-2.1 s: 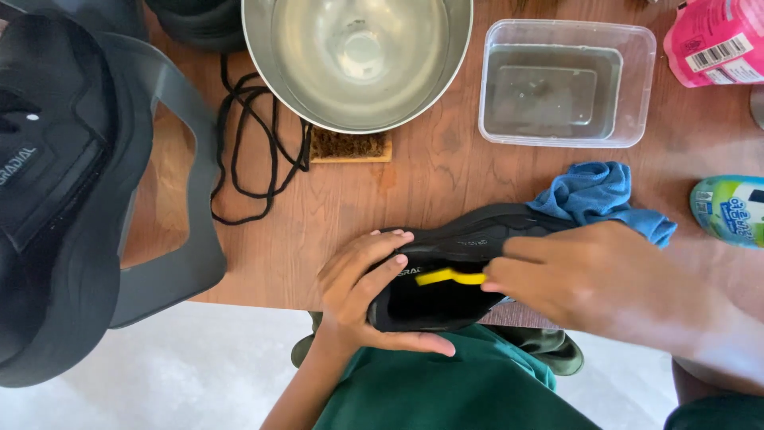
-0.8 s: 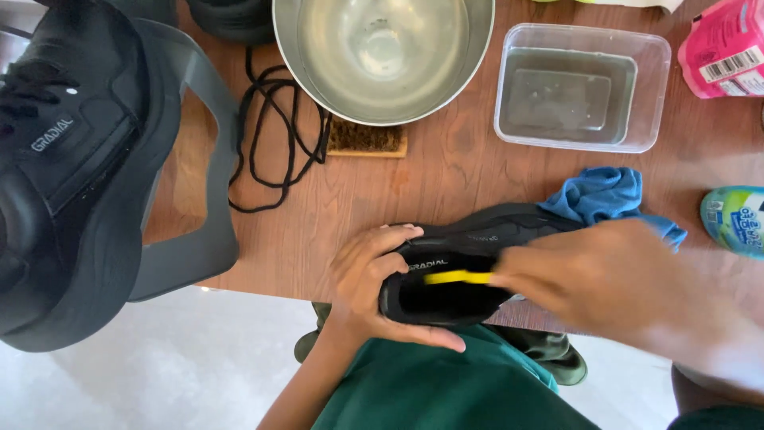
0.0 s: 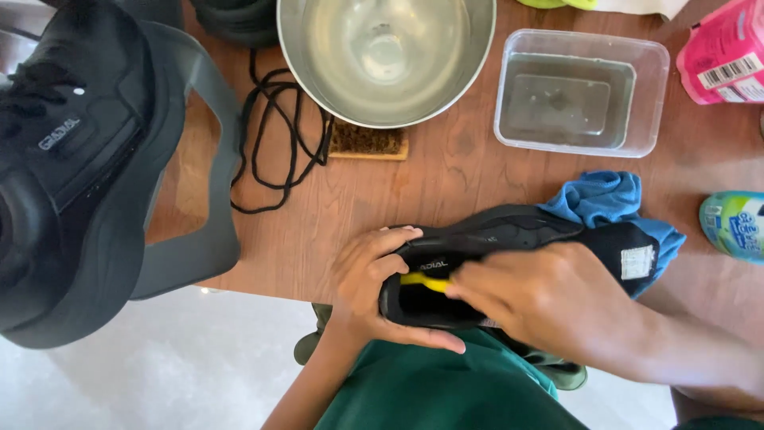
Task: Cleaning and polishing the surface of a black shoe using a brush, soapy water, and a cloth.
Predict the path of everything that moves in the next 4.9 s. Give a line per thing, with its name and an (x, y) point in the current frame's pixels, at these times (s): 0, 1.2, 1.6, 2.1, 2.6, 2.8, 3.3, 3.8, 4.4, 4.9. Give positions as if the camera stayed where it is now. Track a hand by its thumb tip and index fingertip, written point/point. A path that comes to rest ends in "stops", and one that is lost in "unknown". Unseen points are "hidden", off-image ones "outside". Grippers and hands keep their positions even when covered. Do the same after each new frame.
black unlaced shoe: (489, 257) (487, 259) (500, 273) (510, 298) (438, 313) (411, 298) (425, 276) (427, 249) stops
yellow long-handled brush: (446, 287) (475, 269) (543, 274) (611, 306) (559, 340) (493, 300) (442, 262) (538, 279) (485, 265) (469, 281)
left hand: (470, 353)/(410, 263) (467, 351)/(409, 268) (386, 394)/(418, 272) (462, 286)/(455, 282) (418, 403)/outside (412, 394)/(383, 422) (493, 380)/(465, 332) (448, 305)/(447, 305) (446, 306)/(444, 306) (443, 303)/(437, 309)
right hand: (456, 287)/(487, 300) (489, 262)/(517, 278) (553, 274)/(580, 276) (711, 320)/(660, 308) (558, 422)/(600, 354) (491, 361)/(516, 332) (500, 269)/(463, 262) (597, 292)/(590, 276) (527, 291)/(498, 276) (536, 313)/(478, 283)

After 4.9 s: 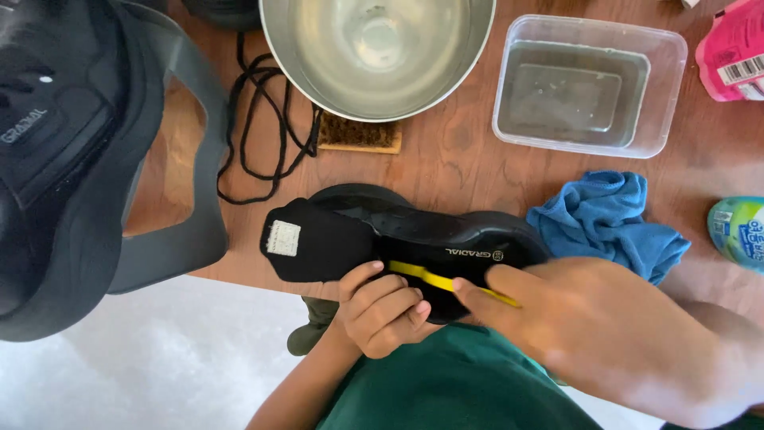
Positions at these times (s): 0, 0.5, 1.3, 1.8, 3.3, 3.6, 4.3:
yellow long-handled brush: (451, 284) (430, 256) (437, 268) hidden (473, 272) (654, 205) (625, 146)
left hand: (421, 307)/(417, 312) (446, 313)/(413, 316) (432, 299)/(375, 208) (412, 306)/(407, 243) (449, 350)/(397, 235) (470, 388)/(447, 223) (567, 222)/(559, 142)
right hand: (517, 321)/(460, 287) (452, 319)/(436, 239) (509, 292)/(454, 264) (453, 292)/(475, 307) (505, 298)/(476, 268) outside/(726, 196) (673, 178)/(686, 175)

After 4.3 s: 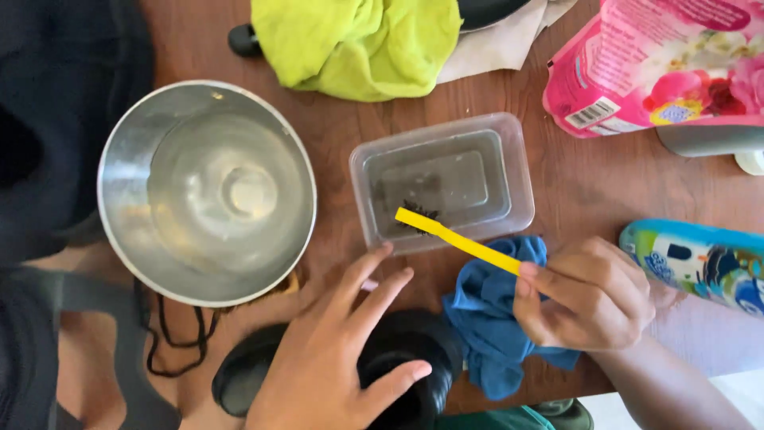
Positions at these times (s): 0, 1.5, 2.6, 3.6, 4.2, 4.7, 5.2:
black unlaced shoe: (364, 368) (364, 368) (344, 357) (369, 330) (386, 339) (386, 340) (351, 339)
yellow long-handled brush: (475, 248) (502, 212) (510, 252) outside outside outside (322, 428)
left hand: (427, 363)/(408, 271) (411, 332)/(405, 269) outside outside outside outside outside
right hand: (525, 272)/(534, 268) (557, 254)/(572, 248) (574, 268)/(570, 254) outside outside outside outside/(339, 420)

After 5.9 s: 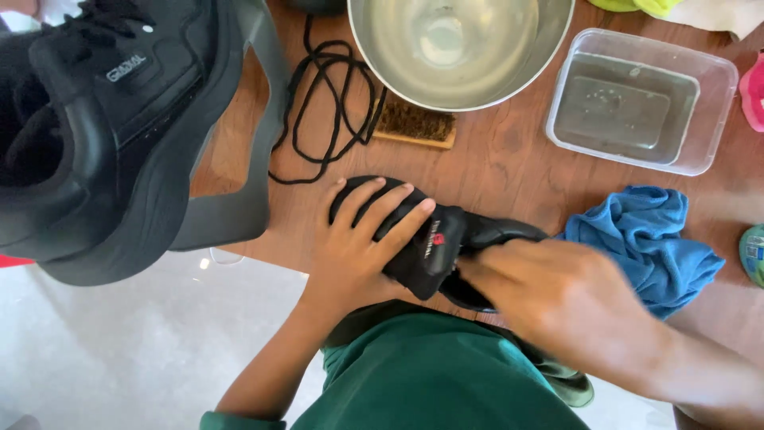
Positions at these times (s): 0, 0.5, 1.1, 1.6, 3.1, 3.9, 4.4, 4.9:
black unlaced shoe: (439, 245) (452, 246) (449, 242) (449, 243) (461, 243) (460, 234) (460, 228) (456, 235)
yellow long-handled brush: (494, 270) (511, 281) (488, 277) (489, 277) (438, 256) (477, 237) (454, 233) (456, 247)
left hand: (444, 283)/(432, 204) (446, 298)/(426, 206) (450, 284)/(416, 200) (437, 276)/(420, 201) (452, 293)/(423, 196) (450, 294)/(421, 194) (437, 281)/(420, 196) (414, 266)/(435, 197)
right hand: (492, 280)/(472, 276) (573, 294)/(510, 276) (543, 314)/(498, 288) (542, 307)/(495, 288) (469, 293)/(437, 258) (503, 255)/(471, 228) (506, 244)/(479, 234) (472, 262)/(476, 238)

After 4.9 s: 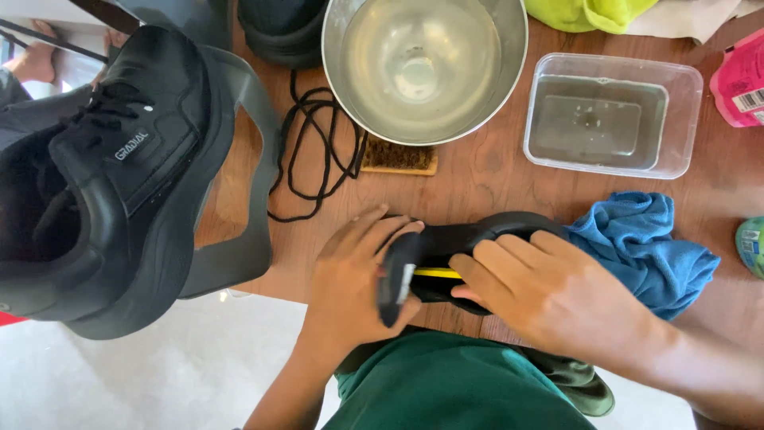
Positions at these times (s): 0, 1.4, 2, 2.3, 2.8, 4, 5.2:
black unlaced shoe: (444, 260) (458, 263) (455, 257) (456, 256) (457, 255) (466, 260) (478, 249)
yellow long-handled brush: (444, 274) (527, 259) (531, 251) (542, 247) (524, 254) (649, 268) (542, 256)
left hand: (408, 293)/(421, 227) (425, 243)/(420, 243) (423, 231)/(393, 265) (423, 229)/(394, 266) (423, 232)/(402, 261) (458, 311)/(434, 225) (503, 221)/(482, 231)
right hand: (460, 286)/(463, 262) (600, 242)/(563, 249) (582, 237)/(576, 262) (571, 245)/(578, 258) (573, 257)/(568, 274) (712, 274)/(721, 252) (545, 236)/(608, 261)

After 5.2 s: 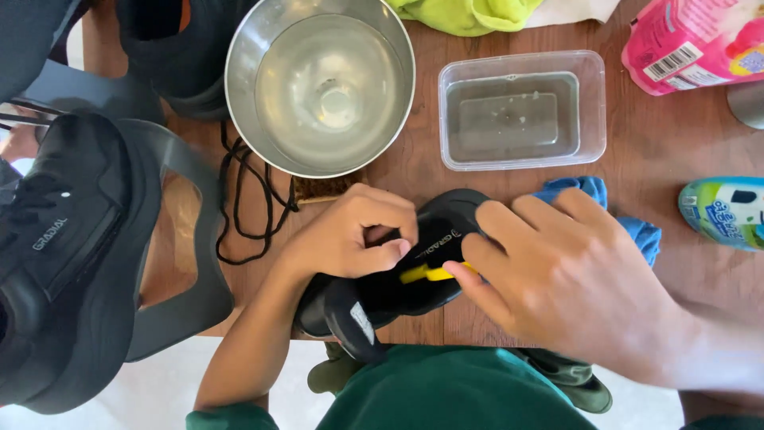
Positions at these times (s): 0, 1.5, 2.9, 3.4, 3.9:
black unlaced shoe: (400, 272) (404, 304) (393, 282) (396, 287) (389, 287)
yellow long-handled brush: (451, 272) (416, 302) (395, 307) (399, 311) (387, 293)
left hand: (411, 244)/(398, 256) (380, 370)/(308, 286) (406, 340)/(316, 256) (394, 334)/(321, 273) (392, 333)/(318, 268)
right hand: (450, 253)/(511, 268) (490, 332)/(438, 316) (432, 361)/(418, 324) (431, 333)/(414, 315) (415, 320)/(399, 295)

